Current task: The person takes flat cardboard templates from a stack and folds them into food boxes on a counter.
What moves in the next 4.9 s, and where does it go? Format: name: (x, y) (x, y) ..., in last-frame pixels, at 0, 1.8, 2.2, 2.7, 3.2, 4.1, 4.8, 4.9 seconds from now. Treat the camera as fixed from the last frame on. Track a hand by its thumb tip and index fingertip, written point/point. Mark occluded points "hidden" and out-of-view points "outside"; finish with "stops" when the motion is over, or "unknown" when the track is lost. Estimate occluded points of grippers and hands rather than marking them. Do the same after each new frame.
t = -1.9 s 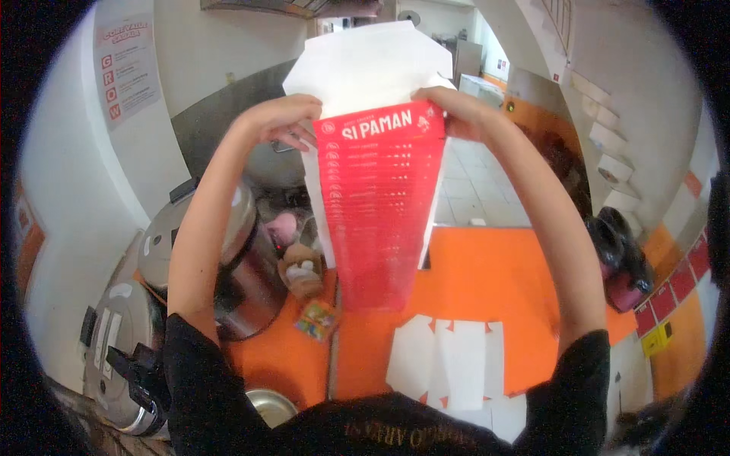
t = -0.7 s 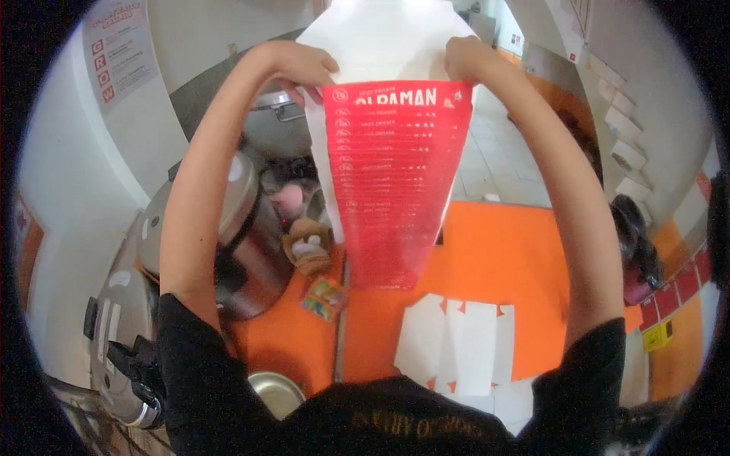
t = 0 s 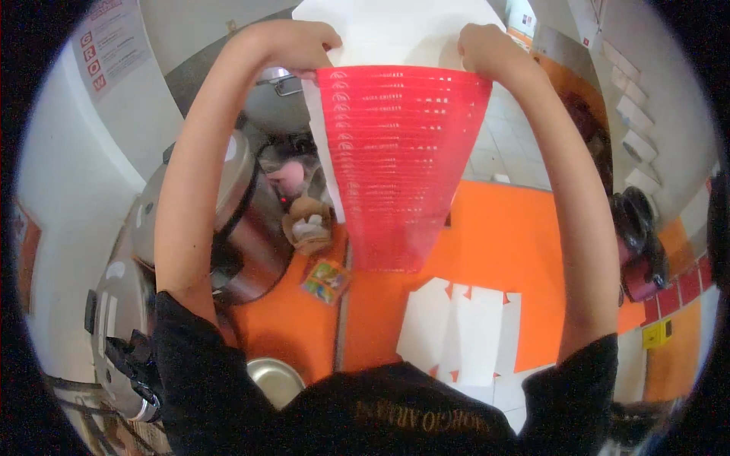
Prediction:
red and white cardboard food box: (461, 332) (459, 333) (479, 327) (536, 317) (513, 300) (495, 337) (474, 356) (475, 354)
left hand: (331, 80)/(331, 64) (433, 365)/(436, 358) (461, 333)/(469, 334) (489, 317)/(494, 309) (497, 349)/(507, 336) (465, 362)/(488, 336) (449, 355)/(469, 344) (448, 353)/(470, 342)
right hand: (472, 53)/(466, 50) (500, 321)/(515, 313) (521, 340)/(524, 335) (469, 391)/(474, 382) (500, 375)/(516, 367) (508, 359)/(520, 345) (483, 363)/(490, 352) (488, 356)/(497, 347)

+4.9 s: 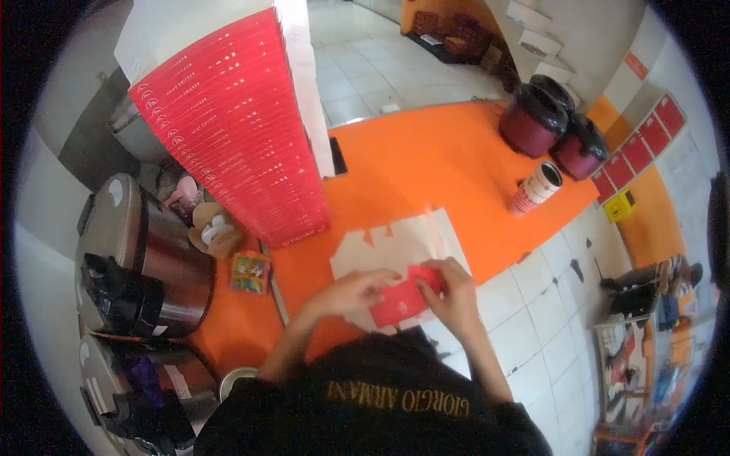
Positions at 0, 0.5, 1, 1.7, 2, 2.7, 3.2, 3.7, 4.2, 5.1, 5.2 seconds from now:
red and white cardboard food box: (405, 287) (396, 282) (417, 263) (383, 270) (379, 260) (380, 257) (406, 273) (397, 264) (395, 258) (418, 243) (418, 244)
left hand: (383, 296)/(401, 277) (379, 282)/(394, 253) (367, 265)/(373, 247) (368, 248)/(380, 242) (392, 272)/(389, 250) (403, 285)/(411, 266) (400, 300)/(411, 285) (386, 293)/(394, 280) (391, 293)/(402, 281) (365, 303)/(345, 234) (370, 302)/(349, 232)
right hand: (423, 284)/(427, 272) (404, 305)/(415, 272) (491, 247)/(487, 257) (381, 330)/(401, 309) (410, 299)/(426, 280) (417, 297)/(427, 287) (452, 284)/(461, 260) (421, 299)/(419, 289) (420, 295)/(417, 287) (447, 317)/(478, 243) (448, 313)/(477, 246)

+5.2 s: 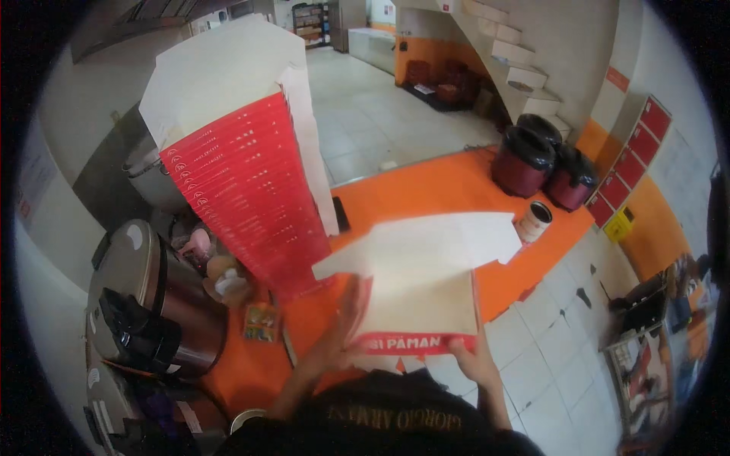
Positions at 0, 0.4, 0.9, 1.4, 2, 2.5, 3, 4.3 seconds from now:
red and white cardboard food box: (416, 291) (397, 306) (368, 339) (339, 304) (238, 34) (241, 54) (240, 80) (251, 88)
left hand: (377, 342)/(357, 283) (343, 320)/(356, 290) (311, 307)/(323, 288) (255, 299)/(268, 287) (123, 78)/(148, 75) (189, 91)/(182, 97) (183, 120)/(174, 101) (183, 147)/(174, 128)
right hand: (445, 348)/(471, 289) (469, 316)/(457, 292) (438, 290)/(417, 299) (388, 253)/(377, 266) outside/(272, 2) (261, 4)/(266, 23) (251, 44)/(272, 55) (292, 70)/(290, 64)

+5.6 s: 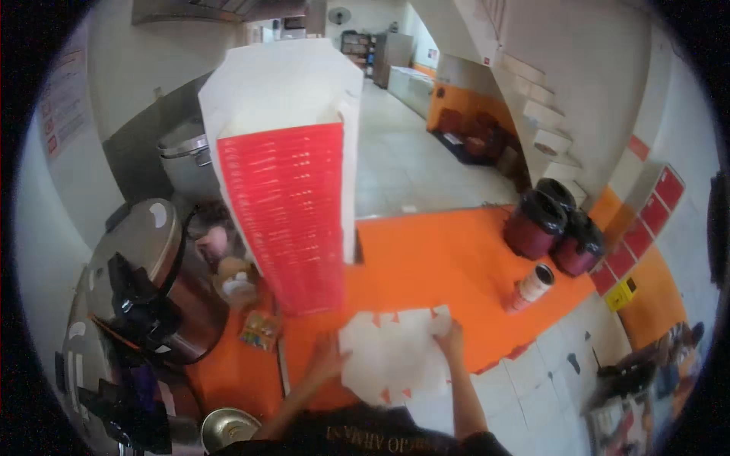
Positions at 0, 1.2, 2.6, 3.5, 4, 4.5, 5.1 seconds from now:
red and white cardboard food box: (394, 353) (424, 353) (411, 300) (408, 351) (403, 354) (393, 362) (423, 342)
left hand: (346, 351)/(331, 331) (375, 361)/(369, 352) (411, 351)/(416, 339) (383, 369)/(391, 357) (374, 368)/(379, 363) (371, 373)/(377, 366) (382, 330)/(376, 298)
right hand: (431, 337)/(452, 318) (461, 322)/(469, 315) (421, 378)/(431, 368) (426, 359)/(430, 338) (409, 357)/(417, 348) (399, 370)/(410, 364) (447, 375)/(480, 349)

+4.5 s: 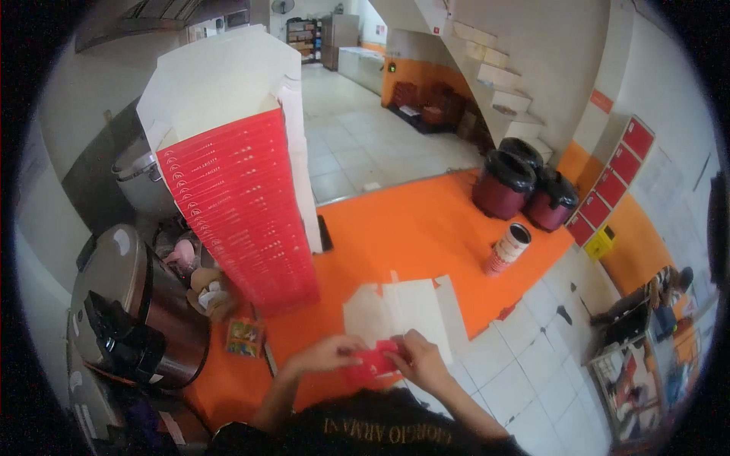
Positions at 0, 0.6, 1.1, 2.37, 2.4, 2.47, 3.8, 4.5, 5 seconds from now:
red and white cardboard food box: (380, 348) (403, 324) (419, 328) (377, 323) (376, 322) (377, 323) (382, 323) (427, 315) (407, 307)
left hand: (361, 362)/(366, 354) (360, 319)/(348, 286) (383, 335)/(391, 328) (384, 339)/(386, 323) (386, 341)/(388, 323) (387, 343)/(390, 325) (371, 357)/(378, 350) (401, 369)/(393, 310) (367, 356)/(348, 294)
right hand: (388, 355)/(397, 347) (437, 353)/(467, 321) (429, 344)/(443, 319) (392, 356)/(404, 345) (393, 353)/(404, 345) (396, 349)/(406, 345) (397, 361)/(398, 354) (402, 347)/(411, 341) (436, 364)/(473, 309)

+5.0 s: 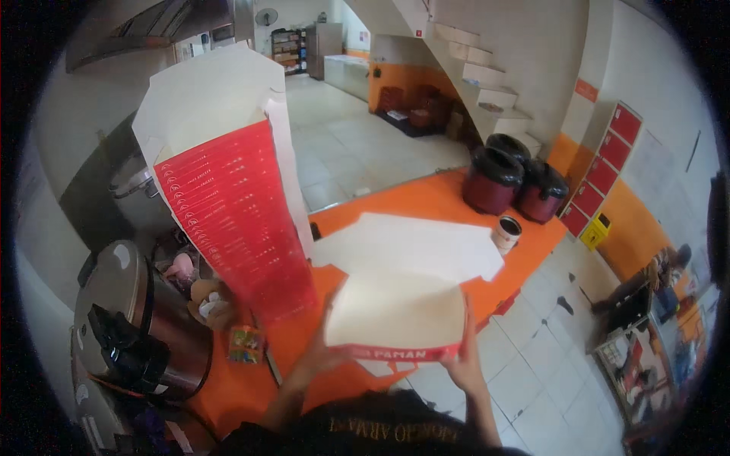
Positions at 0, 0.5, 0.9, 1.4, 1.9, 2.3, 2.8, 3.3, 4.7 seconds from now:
red and white cardboard food box: (399, 302) (396, 308) (393, 355) (391, 331) (390, 326) (330, 269) (200, 63) (195, 105) (209, 117)
left hand: (363, 352)/(342, 294) (316, 336)/(337, 310) (331, 315)/(364, 317) (334, 310)/(363, 313) (349, 320)/(342, 301) (253, 326)/(258, 284) (139, 85)/(148, 108) (166, 151)/(163, 139) (165, 163)/(156, 144)
right hand: (432, 356)/(465, 301) (462, 349)/(460, 301) (466, 330)/(444, 328) (452, 329)/(440, 321) (429, 339)/(437, 314) (404, 266)/(399, 248) (260, 8)/(252, 26) (231, 60)/(230, 75) (262, 104)/(259, 98)

